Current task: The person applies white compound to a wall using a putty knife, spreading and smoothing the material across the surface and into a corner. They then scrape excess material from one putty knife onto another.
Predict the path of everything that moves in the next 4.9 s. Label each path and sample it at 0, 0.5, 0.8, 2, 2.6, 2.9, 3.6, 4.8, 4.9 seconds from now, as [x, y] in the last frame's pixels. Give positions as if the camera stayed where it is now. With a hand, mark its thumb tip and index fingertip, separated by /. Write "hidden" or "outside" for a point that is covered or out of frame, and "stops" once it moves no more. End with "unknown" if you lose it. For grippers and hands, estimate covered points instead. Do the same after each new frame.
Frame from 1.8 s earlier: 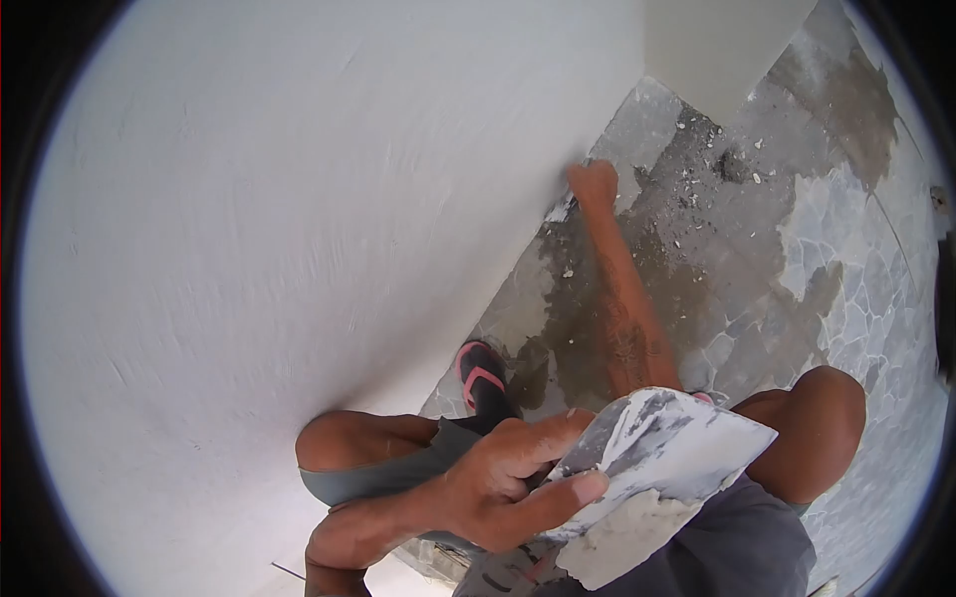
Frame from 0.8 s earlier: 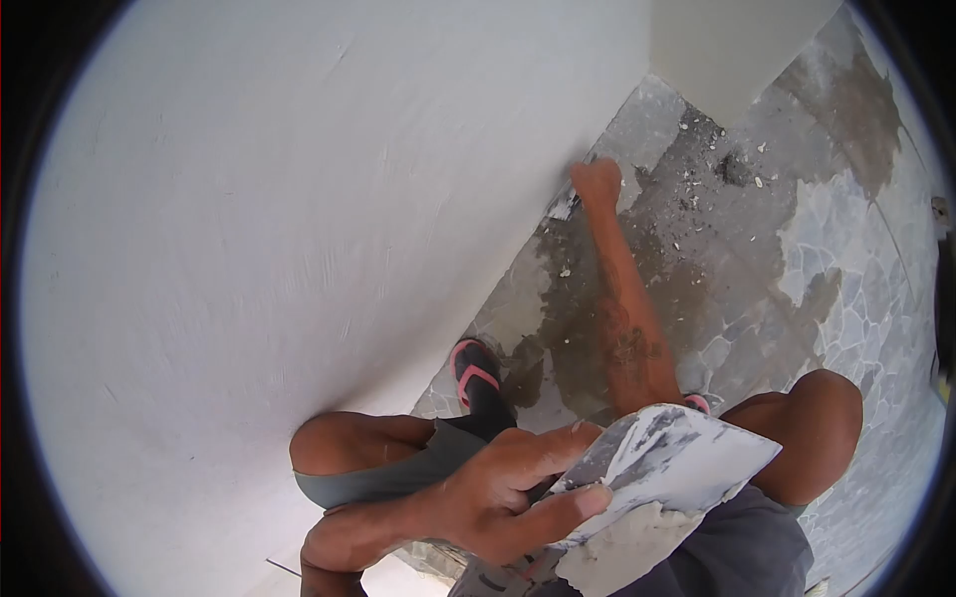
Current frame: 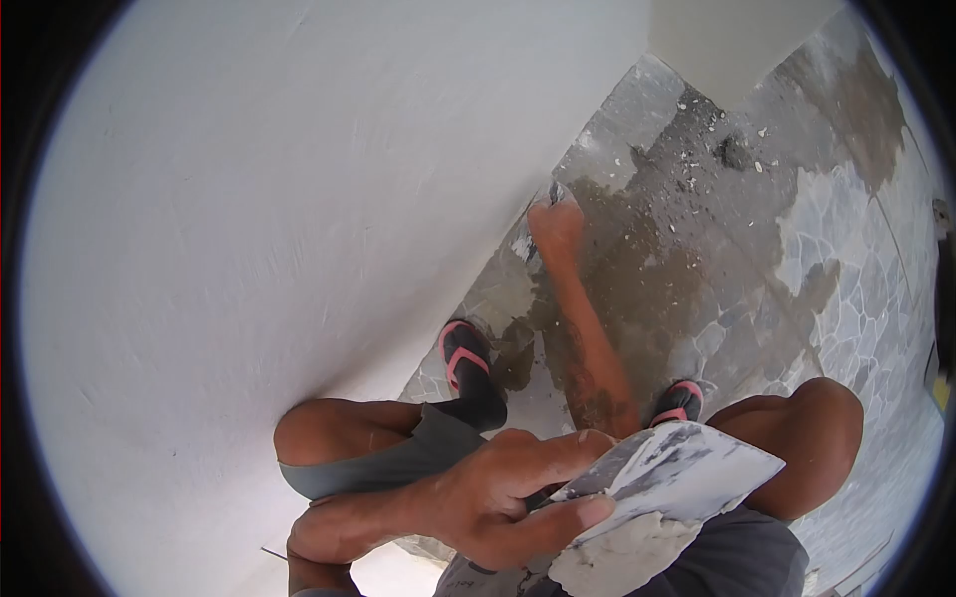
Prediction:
metal scraper loaded with white compound: [662, 493] [657, 492] [660, 472] [657, 458] [635, 483] [623, 510] [628, 499] [613, 528] [608, 538]
dark steel putty knife blade: [550, 201] [547, 182] [511, 167] [459, 189] [452, 186] [459, 153] [449, 154] [409, 196] [452, 98]
left hand: [594, 510]/[633, 459] [587, 511]/[619, 462] [595, 494]/[627, 439] [593, 485]/[613, 406] [561, 498]/[597, 423] [548, 523]/[595, 449] [557, 520]/[588, 450] [530, 544]/[573, 465] [524, 549]/[577, 477]
right hand: [547, 199]/[553, 201] [533, 189]/[548, 179] [500, 197]/[519, 151] [447, 232]/[449, 163] [431, 227]/[437, 166] [443, 194]/[456, 121] [432, 196]/[449, 122] [406, 217]/[397, 150] [438, 171]/[449, 81]

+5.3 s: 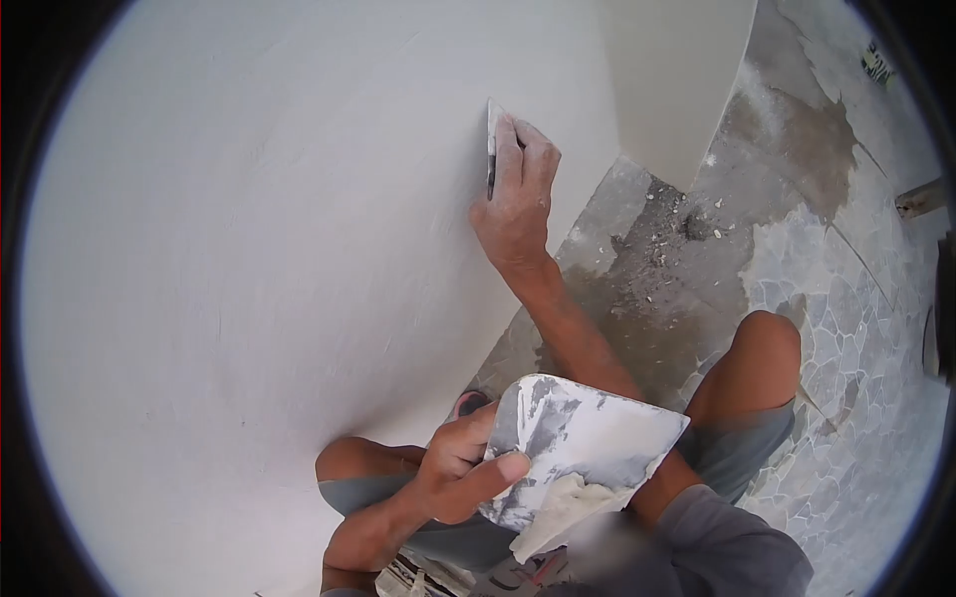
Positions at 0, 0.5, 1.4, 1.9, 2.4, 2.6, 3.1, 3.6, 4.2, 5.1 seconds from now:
metal scraper loaded with white compound: [578, 458] [550, 426] [549, 479] [531, 504] [544, 483] [540, 483] [541, 486] [544, 479] [547, 478] [549, 488]
dark steel putty knife blade: [496, 146] [561, 72] [532, 43] outside outside outside outside [382, 56] outside [411, 49]
left hand: [520, 466]/[540, 408] [488, 424]/[509, 361] [479, 479]/[512, 411] [456, 502]/[491, 436] [448, 480]/[494, 398] [452, 480]/[495, 395] [456, 480]/[501, 412] [465, 473]/[507, 402] [472, 464]/[509, 411] [473, 487]/[517, 413]
right hand: [497, 183]/[504, 121] [555, 106]/[569, 56] [524, 90]/[535, 26] outside outside outside outside [414, 103]/[350, 16] outside [428, 97]/[393, 19]

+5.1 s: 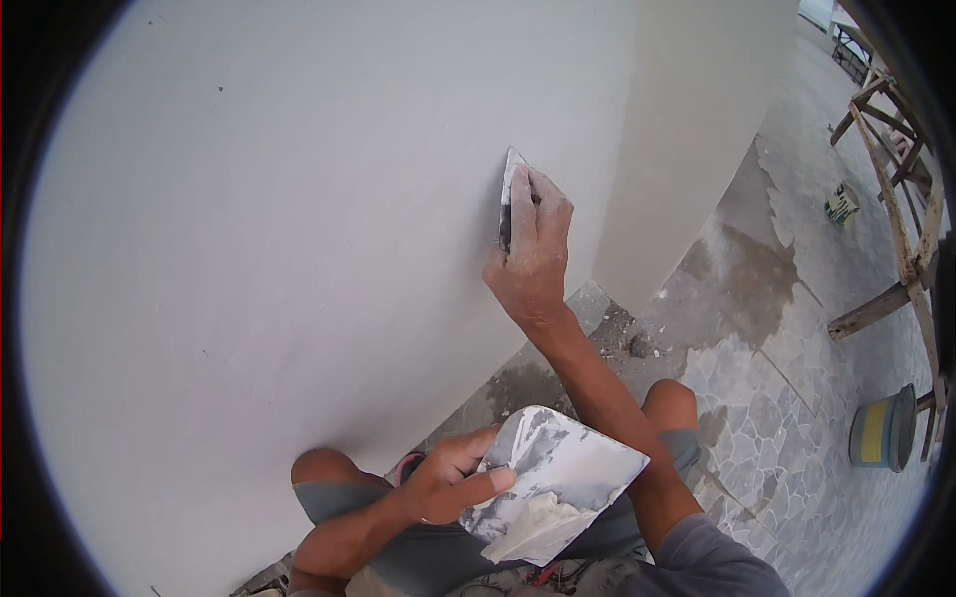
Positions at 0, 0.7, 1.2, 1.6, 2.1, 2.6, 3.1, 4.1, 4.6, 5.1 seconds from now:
metal scraper loaded with white compound: [553, 482] [550, 478] [536, 487] [545, 490] [554, 498] [552, 484] [539, 511] [460, 522] [476, 526] [499, 530]
dark steel putty knife blade: [517, 194] [454, 187] [495, 188] [454, 318] [502, 330] [444, 422] [467, 49] outside hidden hidden
left hand: [505, 479]/[532, 437] [499, 477]/[532, 442] [499, 480]/[538, 457] [517, 487]/[546, 464] [520, 490]/[554, 466] [521, 481]/[554, 456] [507, 503]/[537, 464] [413, 537]/[403, 484] unknown
right hand: [511, 227]/[519, 173] [452, 221]/[451, 163] [499, 212]/[471, 183] [456, 336]/[430, 317] [506, 341]/[501, 316] [458, 433]/[429, 420] [487, 89]/[465, 47] [364, 11]/outside unknown

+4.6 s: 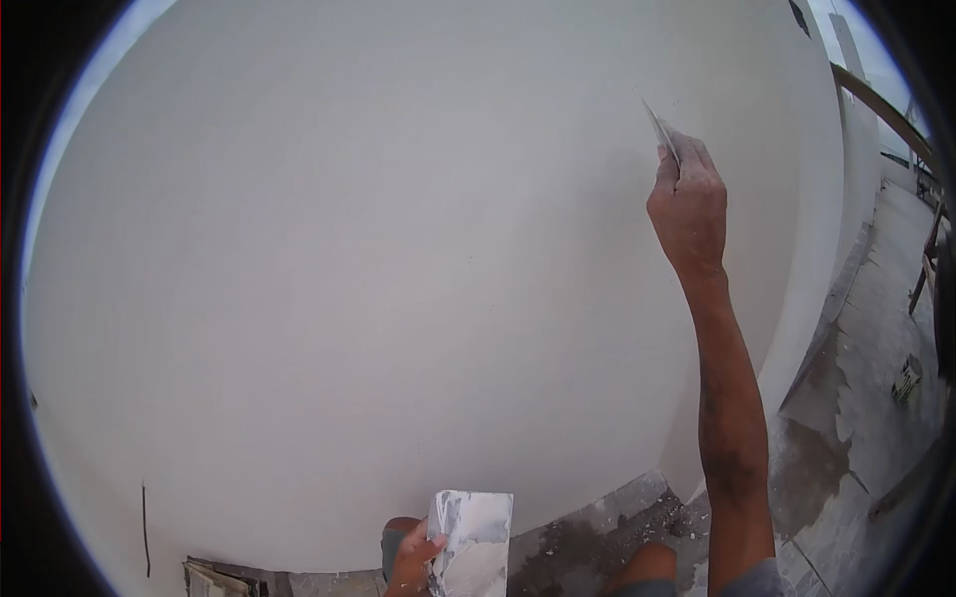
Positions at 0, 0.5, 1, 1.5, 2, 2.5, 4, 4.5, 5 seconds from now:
metal scraper loaded with white compound: [472, 531] [482, 522] [494, 512] [302, 547] hidden [174, 359] [174, 230] hidden hidden
dark steel putty knife blade: [663, 137] [514, 214] [663, 57] outside outside outside outside outside hidden
right hand: [668, 154]/[662, 128] [558, 207]/[532, 181] [658, 66]/[672, 72] outside/[633, 4] outside outside [161, 0]/outside outside unknown

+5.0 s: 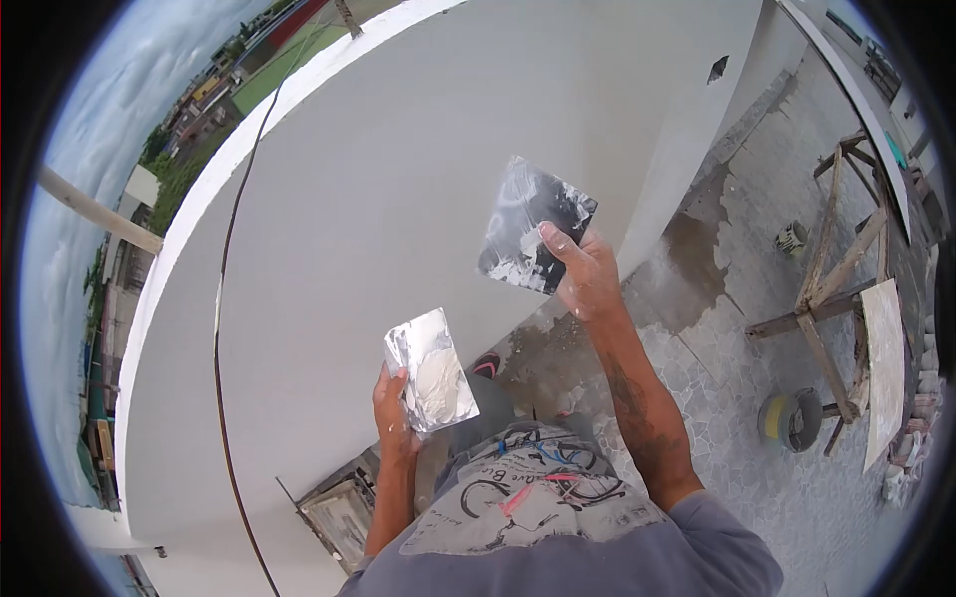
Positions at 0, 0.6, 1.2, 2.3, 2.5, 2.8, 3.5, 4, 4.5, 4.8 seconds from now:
metal scraper loaded with white compound: [430, 370] [536, 317] [552, 334] [644, 409] [648, 414] [636, 417] [592, 381] [619, 287] [657, 273] [654, 284]
dark steel putty knife blade: [536, 227] [663, 302] [597, 380] [700, 423] [710, 426] [707, 410] [710, 381] [676, 395] [612, 407] [602, 412]
left hand: [405, 372]/[410, 348] [506, 304]/[521, 283] [518, 321]/[547, 300] [634, 379]/[649, 351] [643, 383]/[656, 357] [632, 388]/[646, 363] [586, 353]/[600, 340] [588, 282]/[608, 276] [620, 266]/[642, 257] [619, 277]/[641, 265]
right hand: [549, 227]/[532, 224] [674, 320]/[661, 303] [596, 412]/[586, 387] [701, 425]/[698, 416] [714, 424]/[710, 415] [712, 417]/[711, 408] [727, 391]/[722, 372] [681, 402]/[683, 387] [603, 441]/[609, 406] [591, 444]/[607, 390]

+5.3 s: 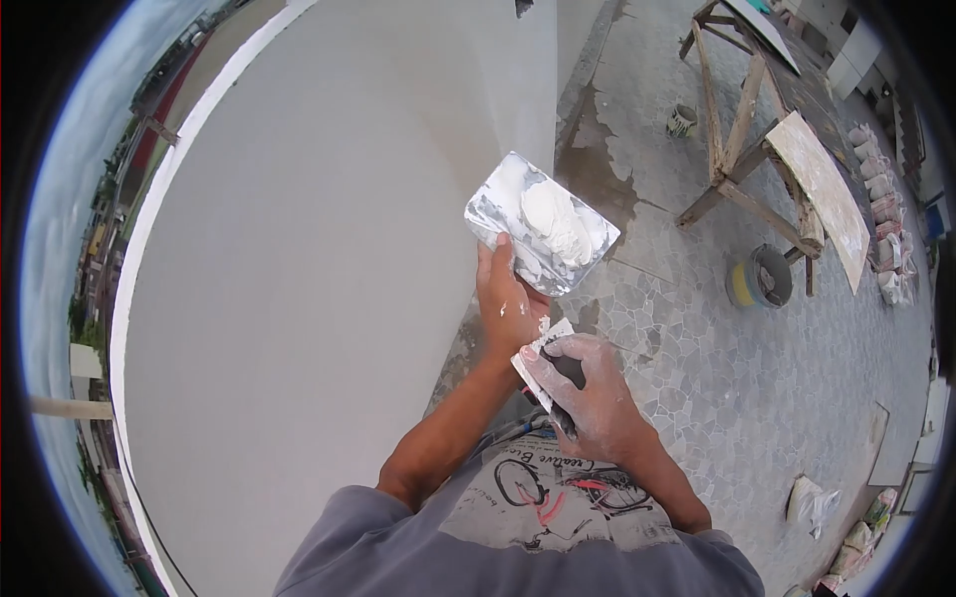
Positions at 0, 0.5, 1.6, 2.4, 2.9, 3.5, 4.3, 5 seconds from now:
metal scraper loaded with white compound: [542, 222] [528, 221] [493, 234] [490, 224] [494, 212] [492, 205] stops
dark steel putty knife blade: [551, 370] [535, 374] [615, 297] [616, 223] [612, 223] [613, 249] [582, 228] [573, 222]
left hand: [505, 235]/[511, 207] [490, 235]/[495, 209] [458, 241]/[460, 226] [460, 220]/[459, 211] [462, 213]/[462, 202] [461, 196]/[465, 189] [457, 194]/[469, 184] [459, 186]/[471, 180]
right hand: [556, 415]/[527, 356] [547, 430]/[508, 369] [629, 301]/[623, 283] [622, 229]/[609, 211] [620, 233]/[605, 213] [629, 271]/[607, 237] [606, 257]/[574, 223] [586, 265]/[558, 217]

